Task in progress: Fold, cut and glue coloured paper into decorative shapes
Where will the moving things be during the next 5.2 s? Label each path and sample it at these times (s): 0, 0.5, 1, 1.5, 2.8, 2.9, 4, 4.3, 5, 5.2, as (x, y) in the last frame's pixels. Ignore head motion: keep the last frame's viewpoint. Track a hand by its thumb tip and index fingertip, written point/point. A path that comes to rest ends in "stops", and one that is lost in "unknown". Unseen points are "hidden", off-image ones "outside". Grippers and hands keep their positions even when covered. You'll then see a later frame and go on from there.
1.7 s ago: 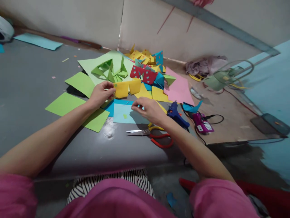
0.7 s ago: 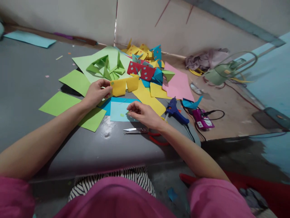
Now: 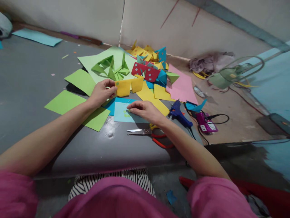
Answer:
blue hot glue gun: (178, 113) (178, 113) (178, 112) (193, 95) (134, 95) stops
right hand: (129, 109)/(127, 110) (133, 107)/(130, 107) (179, 119)/(180, 109) (176, 102)/(175, 103) (130, 100)/(133, 102) (130, 100)/(132, 102) (129, 100)/(131, 101) (131, 101)/(134, 103) (127, 100)/(128, 98) (128, 100)/(129, 97)

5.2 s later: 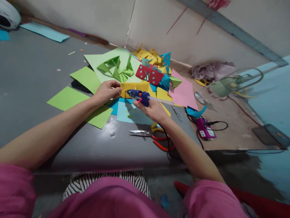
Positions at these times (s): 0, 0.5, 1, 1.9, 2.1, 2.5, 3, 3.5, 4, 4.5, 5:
blue hot glue gun: (141, 96) (140, 98) (141, 97) (171, 109) (169, 111) stops
small green paper dot: hidden hidden hidden hidden hidden hidden (133, 100) (126, 93) stops
right hand: (132, 101)/(133, 98) (132, 101)/(132, 99) (131, 101)/(132, 98) (167, 113)/(171, 111) (169, 109)/(169, 105) (136, 109)/(133, 109) (133, 101)/(134, 103) (125, 92)/(127, 94) (126, 92)/(128, 93) (130, 96)/(127, 95) (128, 99)/(124, 93)

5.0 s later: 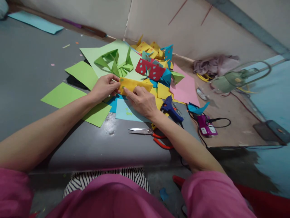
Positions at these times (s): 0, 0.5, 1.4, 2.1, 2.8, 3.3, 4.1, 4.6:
blue hot glue gun: (171, 108) (171, 108) (171, 108) (171, 108) (169, 106) (168, 104) (168, 99) (142, 98)
left hand: (121, 85)/(120, 82) (120, 86)/(120, 83) (121, 86)/(121, 83) (121, 84)/(120, 82) (120, 86)/(120, 83) (119, 89)/(120, 83) (121, 92)/(121, 89) (120, 90)/(120, 88)
right hand: (128, 95)/(123, 89) (126, 96)/(123, 88) (125, 96)/(123, 87) (130, 93)/(127, 85) (169, 105)/(171, 104) (161, 112)/(159, 106) (162, 107)/(159, 103) (138, 103)/(140, 106)

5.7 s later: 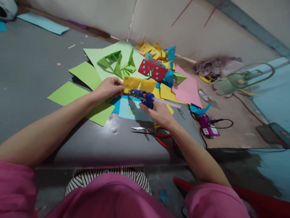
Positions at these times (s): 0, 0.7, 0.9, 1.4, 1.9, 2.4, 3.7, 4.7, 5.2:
blue hot glue gun: (145, 97) (145, 98) (144, 97) (145, 98) (144, 96) (170, 106) (144, 97) (145, 98) (166, 104)
right hand: (139, 102)/(143, 107) (139, 102)/(143, 107) (139, 102)/(143, 107) (139, 102)/(142, 106) (139, 102)/(141, 106) (164, 110)/(169, 108) (137, 100)/(138, 103) (137, 100)/(138, 103) (159, 111)/(165, 108)

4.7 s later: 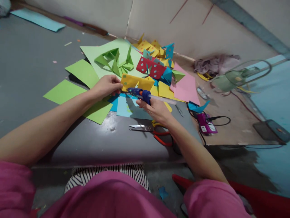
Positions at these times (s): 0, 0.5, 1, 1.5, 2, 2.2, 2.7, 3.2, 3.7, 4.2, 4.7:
blue hot glue gun: (142, 95) (163, 101) (168, 107) stops
small green paper dot: hidden hidden hidden (131, 110) (135, 103) (134, 100) (132, 101) (133, 104) (132, 102) (131, 97) (129, 89)
right hand: (134, 98)/(136, 101) (158, 109)/(164, 106) (139, 108)/(138, 110) (134, 110)/(132, 111) (137, 104)/(136, 105) (135, 101)/(137, 99) (132, 102)/(135, 101) (134, 105)/(134, 104) (131, 102)/(133, 101) (131, 99)/(130, 99) (130, 90)/(129, 90)

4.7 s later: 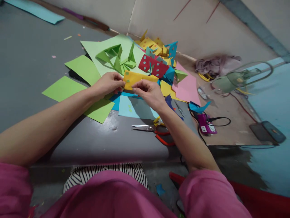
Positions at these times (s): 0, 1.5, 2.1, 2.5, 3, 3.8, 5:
small green paper dot: (132, 87) (132, 87) (127, 92) (128, 94) (129, 92) (131, 89) (134, 87)
right hand: (133, 89)/(131, 89) (133, 87)/(131, 88) (130, 93)/(126, 92) (131, 94)/(128, 94) (130, 95)/(127, 95) (132, 89)/(133, 89) (132, 80)/(136, 79)

